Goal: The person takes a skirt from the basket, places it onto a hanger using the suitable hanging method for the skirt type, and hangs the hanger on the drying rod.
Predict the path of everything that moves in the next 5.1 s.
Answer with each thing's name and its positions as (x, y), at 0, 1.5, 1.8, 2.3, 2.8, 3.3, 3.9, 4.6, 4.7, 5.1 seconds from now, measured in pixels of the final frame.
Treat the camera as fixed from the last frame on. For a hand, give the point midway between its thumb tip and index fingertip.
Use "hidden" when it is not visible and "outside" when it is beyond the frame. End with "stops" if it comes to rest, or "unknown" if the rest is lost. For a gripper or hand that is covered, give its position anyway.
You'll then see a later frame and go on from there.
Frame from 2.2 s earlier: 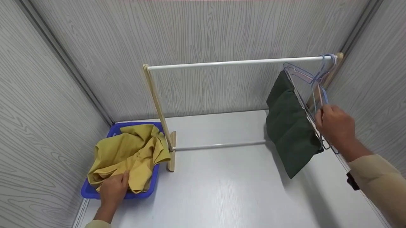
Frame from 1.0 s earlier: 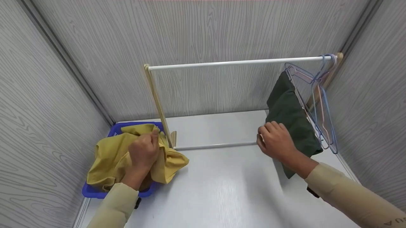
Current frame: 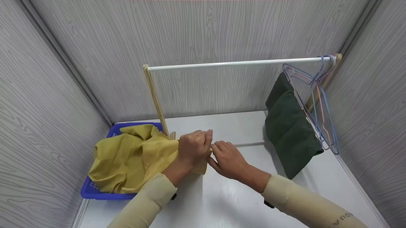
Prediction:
mustard yellow skirt: (170, 157) (192, 173) (198, 175) (209, 169) (216, 156) (228, 162) (230, 166) (229, 174) (230, 174) (229, 166)
left hand: (205, 136) (208, 138) (215, 141) (208, 159) (199, 169) (186, 160) (192, 152) (211, 146) (210, 147) (203, 146)
right hand: (206, 151) (228, 145) (220, 145) (230, 133) (250, 118) (263, 123) (256, 129) (217, 145) (219, 144) (227, 142)

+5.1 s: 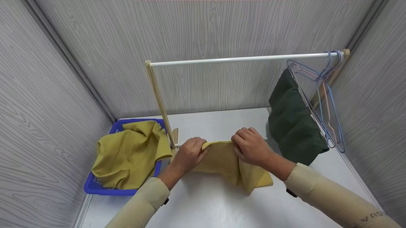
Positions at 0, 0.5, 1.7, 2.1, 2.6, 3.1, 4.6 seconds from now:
mustard yellow skirt: (232, 163) (235, 167) (238, 167) (237, 171) (238, 167) (241, 162) (217, 168)
left hand: (206, 143) (213, 145) (215, 149) (218, 146) (210, 149) (192, 152) (213, 139)
right hand: (230, 139) (226, 140) (232, 130) (230, 142) (240, 135) (246, 129) (227, 138)

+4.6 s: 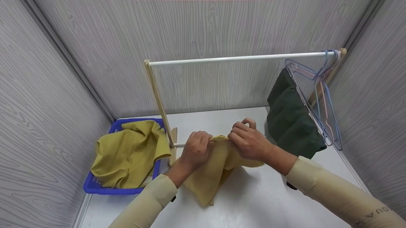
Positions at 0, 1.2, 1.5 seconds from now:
mustard yellow skirt: (216, 166) (230, 158) (227, 154)
left hand: (212, 138) (180, 152) (157, 141)
right hand: (226, 137) (260, 114) (273, 112)

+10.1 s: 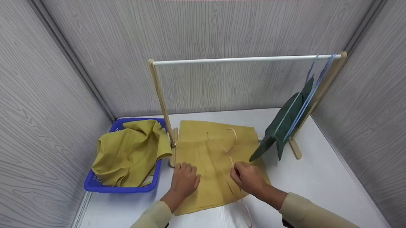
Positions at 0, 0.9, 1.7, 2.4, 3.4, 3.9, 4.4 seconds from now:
mustard yellow skirt: (217, 165) (217, 165) (215, 163) (207, 160) (213, 162) stops
pink hanger: (231, 163) (264, 141) (272, 147) (265, 148) (257, 148) (252, 153) (246, 156)
left hand: (193, 170) (254, 184) (248, 175) (233, 153) (245, 168) (241, 177) (231, 151)
right hand: (233, 168) (261, 143) (272, 147) (264, 147) (255, 146) (251, 154) (246, 161)

